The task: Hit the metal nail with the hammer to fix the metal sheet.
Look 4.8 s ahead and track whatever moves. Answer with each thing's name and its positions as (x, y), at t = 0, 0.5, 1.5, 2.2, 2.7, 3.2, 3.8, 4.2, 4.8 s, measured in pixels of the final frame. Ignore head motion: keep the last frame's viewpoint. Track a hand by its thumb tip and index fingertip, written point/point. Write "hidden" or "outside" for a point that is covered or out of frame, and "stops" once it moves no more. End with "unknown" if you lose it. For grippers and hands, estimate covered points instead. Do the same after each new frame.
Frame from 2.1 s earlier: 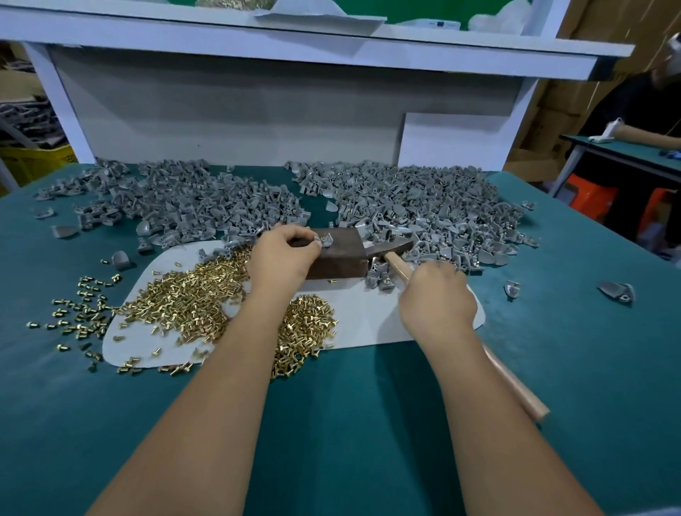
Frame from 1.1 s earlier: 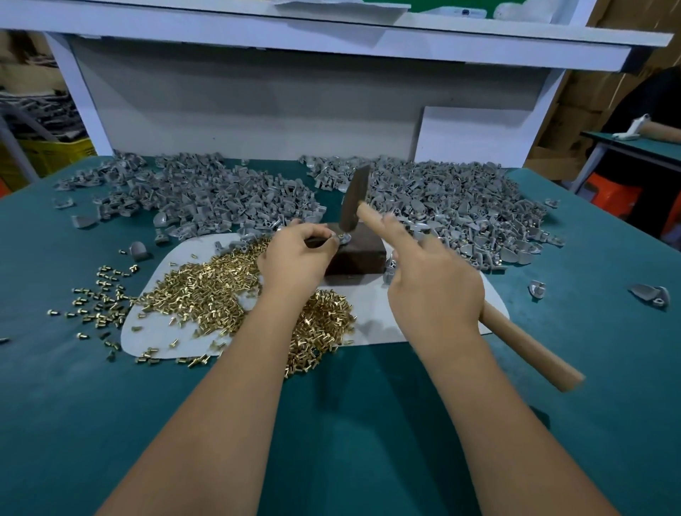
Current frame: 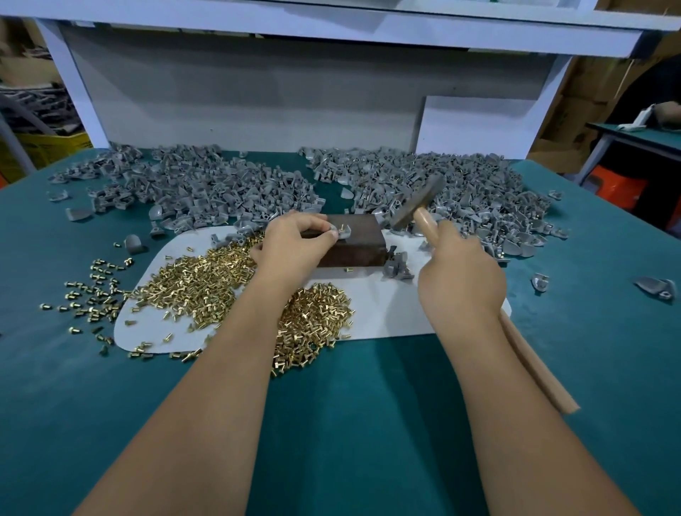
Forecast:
wooden-handled hammer: (428, 227) (463, 296) (463, 296) (426, 252) (428, 216) (373, 221) (387, 202) (378, 211) (368, 222)
right hand: (447, 261)/(447, 235) (347, 226)/(346, 224) (343, 223)/(341, 230) (429, 247)/(443, 267) (444, 232)/(449, 209) (410, 260)/(396, 202) (418, 270)/(409, 210) (421, 266)/(405, 211) (416, 264)/(395, 212)

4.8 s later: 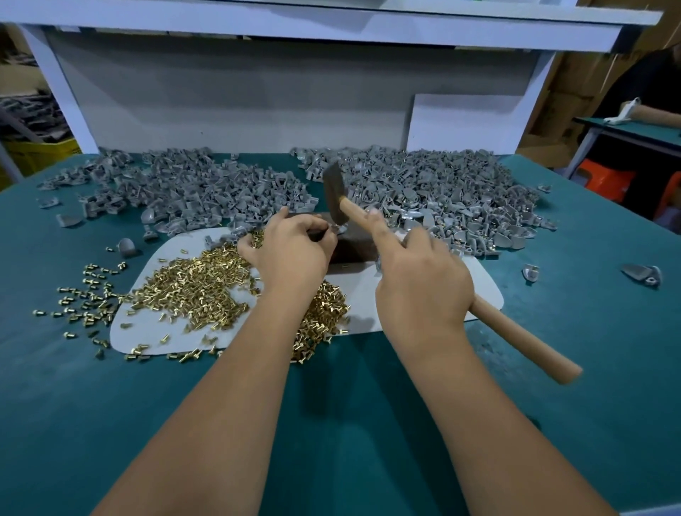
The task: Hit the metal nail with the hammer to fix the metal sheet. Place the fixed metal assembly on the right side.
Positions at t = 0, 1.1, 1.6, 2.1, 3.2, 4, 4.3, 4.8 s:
wooden-handled hammer: (360, 217) (378, 205) (379, 192) (370, 204) (422, 244) (459, 300) stops
right hand: (408, 258)/(387, 208) (410, 252)/(402, 194) (410, 251)/(405, 193) (403, 251)/(394, 193) (444, 268)/(438, 255) (337, 216)/(337, 222) stops

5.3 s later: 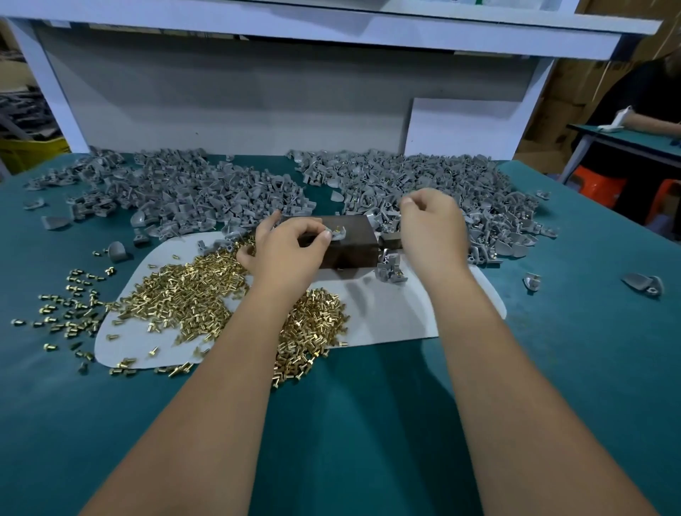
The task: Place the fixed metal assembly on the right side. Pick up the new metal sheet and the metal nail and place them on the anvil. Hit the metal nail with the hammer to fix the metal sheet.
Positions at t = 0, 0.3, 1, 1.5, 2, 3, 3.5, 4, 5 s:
wooden-handled hammer: (392, 241) (418, 257) (381, 204) (376, 209) (379, 204) (392, 235) (390, 242) (418, 242) hidden
right hand: (410, 197)/(395, 207) (428, 266)/(436, 275) (410, 235)/(400, 182) (405, 259)/(395, 203) (406, 260)/(402, 202) (407, 257)/(399, 224) (404, 260)/(389, 241) (432, 258)/(427, 260) (344, 221)/(335, 222)

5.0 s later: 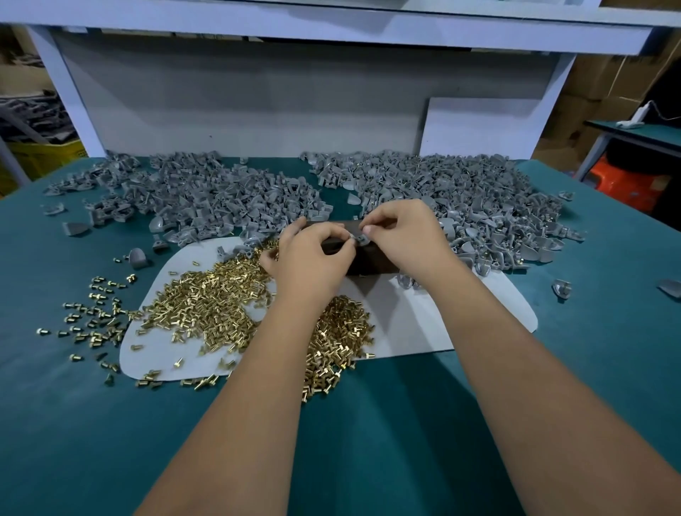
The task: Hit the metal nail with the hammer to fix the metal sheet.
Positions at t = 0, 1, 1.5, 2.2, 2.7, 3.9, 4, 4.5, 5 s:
small gray metal sheet: hidden (324, 212) (331, 217) (350, 240) (350, 238) (348, 236) (348, 238) (347, 238) (355, 235)
left hand: (350, 237)/(352, 238) (317, 214)/(317, 212) (325, 222)/(325, 218) (342, 236)/(344, 233) (342, 236)/(342, 232) (343, 235)/(344, 230) (342, 235)/(345, 230) (342, 234)/(344, 231) (344, 232)/(349, 236)
right hand: (366, 226)/(357, 228) (313, 332)/(305, 312) (335, 266)/(331, 269) (359, 228)/(356, 210) (356, 231)/(335, 210) (352, 228)/(350, 233) (352, 229)/(351, 234) (357, 228)/(352, 232) (366, 222)/(353, 220)

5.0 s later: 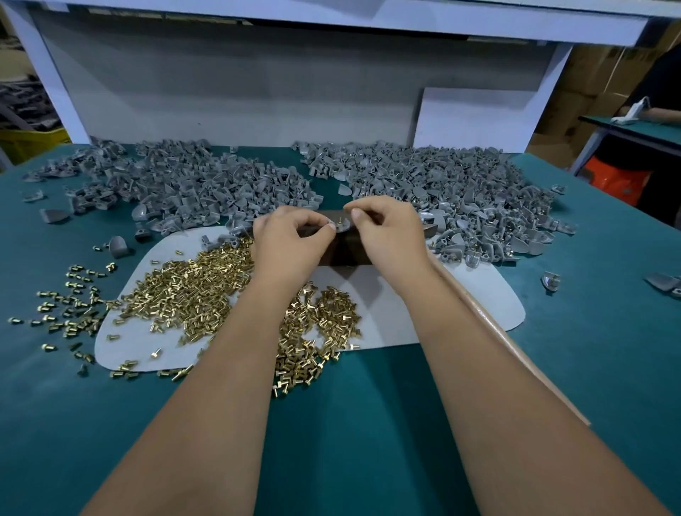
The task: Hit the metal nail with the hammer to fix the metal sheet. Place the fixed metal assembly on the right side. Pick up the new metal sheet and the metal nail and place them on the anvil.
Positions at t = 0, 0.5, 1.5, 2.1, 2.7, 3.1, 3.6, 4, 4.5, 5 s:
wooden-handled hammer: (475, 304) (475, 304) (421, 201) (383, 185) (390, 158) (392, 177) (383, 209) (414, 195) (440, 244) (432, 259)
small gray metal sheet: (343, 225) (341, 225) (344, 229) (344, 228) (344, 227) (344, 228) (344, 227) (344, 227) (343, 230) (358, 237)
left hand: (332, 221)/(336, 225) (331, 221)/(334, 223) (335, 224)/(335, 227) (335, 226)/(335, 228) (331, 224)/(331, 226) (332, 225)/(333, 230) (332, 224)/(332, 228) (332, 223)/(335, 229) (333, 223)/(337, 235) (347, 230)/(350, 235)
right hand: (354, 211)/(341, 209) (355, 210)/(340, 207) (441, 232)/(429, 185) (420, 234)/(399, 169) (432, 214)/(418, 142) (429, 245)/(417, 175) (423, 264)/(408, 196) (439, 258)/(436, 191) (456, 275)/(454, 252) (450, 275)/(447, 270)

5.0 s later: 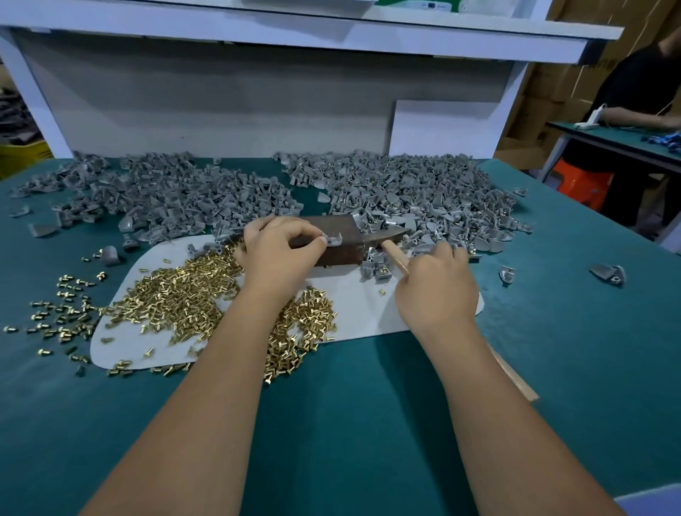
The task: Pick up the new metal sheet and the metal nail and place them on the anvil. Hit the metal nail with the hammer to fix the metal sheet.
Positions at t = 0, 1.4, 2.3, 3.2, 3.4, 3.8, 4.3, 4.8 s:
wooden-handled hammer: (397, 257) (433, 295) stops
left hand: (324, 235)/(326, 239) (221, 232)/(232, 210) (232, 218)/(236, 218) (283, 214)/(300, 202) (310, 232)/(315, 217) (296, 212)/(304, 204) (309, 230)/(309, 212) (311, 231)/(315, 226)
right hand: (418, 272)/(416, 268) (293, 249)/(278, 244) (249, 296)/(245, 301) (341, 219)/(334, 216) (335, 220)/(327, 218) (328, 221)/(322, 221) stops

